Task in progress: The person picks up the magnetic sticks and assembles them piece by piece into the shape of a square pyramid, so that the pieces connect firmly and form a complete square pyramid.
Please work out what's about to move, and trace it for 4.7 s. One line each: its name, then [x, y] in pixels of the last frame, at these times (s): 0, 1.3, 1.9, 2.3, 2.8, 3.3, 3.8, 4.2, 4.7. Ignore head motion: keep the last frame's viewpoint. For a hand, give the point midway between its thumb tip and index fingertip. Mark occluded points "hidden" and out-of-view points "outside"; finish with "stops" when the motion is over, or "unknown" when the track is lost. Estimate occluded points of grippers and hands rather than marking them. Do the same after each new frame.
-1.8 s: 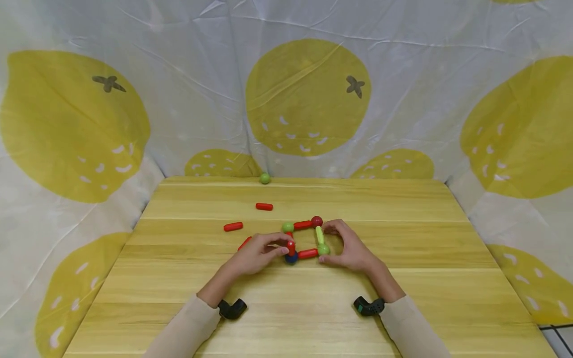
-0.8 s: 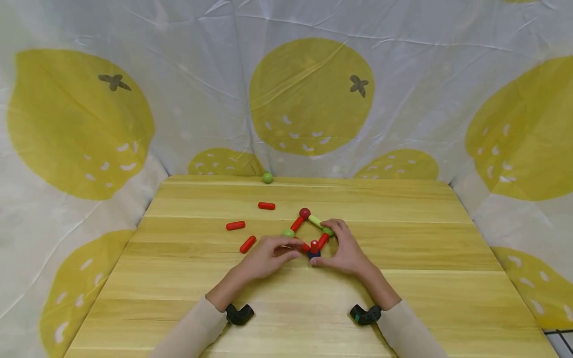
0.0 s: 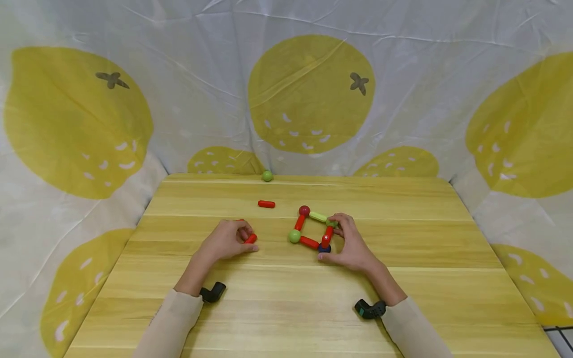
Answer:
red magnetic stick: [326, 241] [328, 243] [328, 229] [328, 226] [322, 221] [324, 218] stops
red magnetic stick: [250, 240] [294, 240] [298, 241] [303, 241] [309, 242] [313, 242] [318, 240] stops
red magnetic stick: [235, 224] [235, 224] [235, 224] [235, 224] [235, 224] [235, 223] [235, 223] [266, 224] [289, 238]
left hand: [249, 244] [289, 240] [293, 242] [299, 243] [304, 245] [264, 225] [235, 223] [261, 227] [283, 238]

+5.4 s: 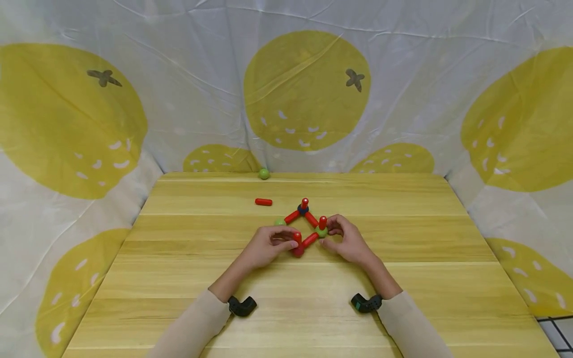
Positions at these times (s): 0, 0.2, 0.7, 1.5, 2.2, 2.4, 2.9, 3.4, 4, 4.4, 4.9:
red magnetic stick: [304, 203] [300, 204] [296, 206] [295, 208] [293, 209] [292, 208] [289, 209] [290, 210] [289, 210] [291, 213] [293, 214]
red magnetic stick: [322, 223] [323, 218] [323, 214] [323, 211] [321, 211] [320, 210] [317, 210] [318, 211] [314, 212] [312, 213] [309, 215]
red magnetic stick: [297, 239] [304, 240] [314, 241] [321, 237] [321, 238] [320, 237] [319, 238] [319, 239] [316, 236] [312, 235] [309, 232]
red magnetic stick: [263, 202] [263, 202] [263, 202] [263, 203] [264, 208] [269, 211] [286, 234] [288, 236] [289, 234] [291, 233] [294, 231]
left hand: [293, 241] [300, 242] [285, 229] [258, 201] [259, 209] [263, 214] [281, 236] [282, 234] [284, 223] [287, 225] [289, 225]
right hand: [316, 234] [312, 235] [312, 234] [316, 232] [317, 232] [316, 232] [312, 232] [315, 228] [311, 225] [307, 225] [305, 225]

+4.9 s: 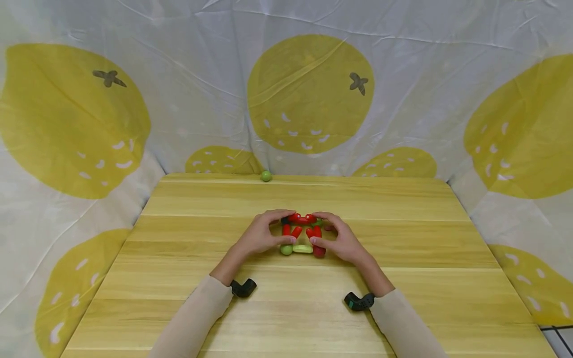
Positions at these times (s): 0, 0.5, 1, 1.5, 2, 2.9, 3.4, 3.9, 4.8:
green magnetic ball: [266, 176] [266, 176] [266, 175] [265, 182] [272, 197] [302, 220] stops
left hand: [290, 228] [271, 195] [264, 183] [262, 185] [269, 197] [298, 221] stops
right hand: [306, 228] [312, 234] [310, 238] [310, 237] [310, 237] [307, 229] [306, 228] [305, 228] [303, 239]

